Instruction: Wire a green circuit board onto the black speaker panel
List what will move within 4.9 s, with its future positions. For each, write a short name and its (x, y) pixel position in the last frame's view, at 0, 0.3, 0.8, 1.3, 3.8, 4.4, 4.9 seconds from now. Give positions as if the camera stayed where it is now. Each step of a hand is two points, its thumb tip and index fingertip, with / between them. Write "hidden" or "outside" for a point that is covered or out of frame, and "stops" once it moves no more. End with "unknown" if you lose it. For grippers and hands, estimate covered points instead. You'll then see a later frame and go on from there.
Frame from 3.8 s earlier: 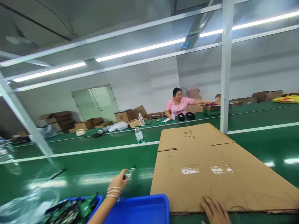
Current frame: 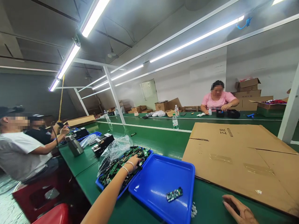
green circuit board: hidden (145, 162) (164, 176) stops
green circuit board: hidden hidden (158, 193) (162, 193) outside outside (184, 201)
left hand: (139, 166)/(139, 164) (144, 165)/(144, 164) (160, 178)/(159, 178) (158, 191)/(161, 187) outside/(214, 223) outside (184, 195)/(185, 193)
right hand: (225, 203)/(224, 203) (224, 204)/(223, 202) (226, 203)/(222, 200) (227, 205)/(223, 202) outside outside (221, 216)/(218, 216)

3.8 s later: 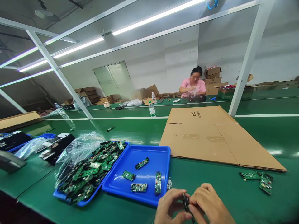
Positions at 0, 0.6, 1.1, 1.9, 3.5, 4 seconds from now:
green circuit board: (187, 204) (187, 203) (160, 183) (151, 183) stops
green circuit board: (139, 187) (139, 187) (139, 187) (137, 190) (173, 204) (180, 205)
left hand: (187, 219)/(182, 193) (184, 218)/(187, 192) (159, 179)/(161, 175) (137, 191)/(141, 182) (180, 209)/(179, 184) (175, 214)/(185, 186)
right hand: (192, 200)/(195, 210) (193, 199)/(194, 208) (188, 184)/(186, 184) (191, 180)/(187, 180) (177, 199)/(182, 205) (182, 205)/(185, 205)

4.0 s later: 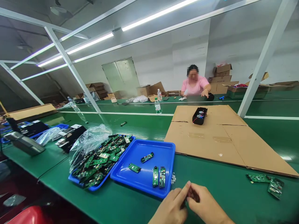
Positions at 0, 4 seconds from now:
green circuit board: (186, 198) (172, 197)
left hand: (178, 207)/(189, 182) (172, 188)/(175, 180)
right hand: (186, 199)/(189, 199) (198, 196)/(192, 191)

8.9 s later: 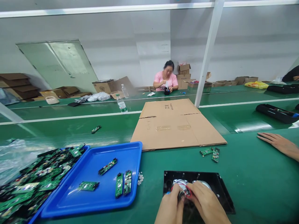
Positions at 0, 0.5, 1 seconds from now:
left hand: (180, 199)/(186, 194) (177, 194)/(181, 189) (178, 189)/(182, 190)
right hand: (187, 193)/(182, 190) (217, 191)/(215, 196) (195, 192)/(194, 193)

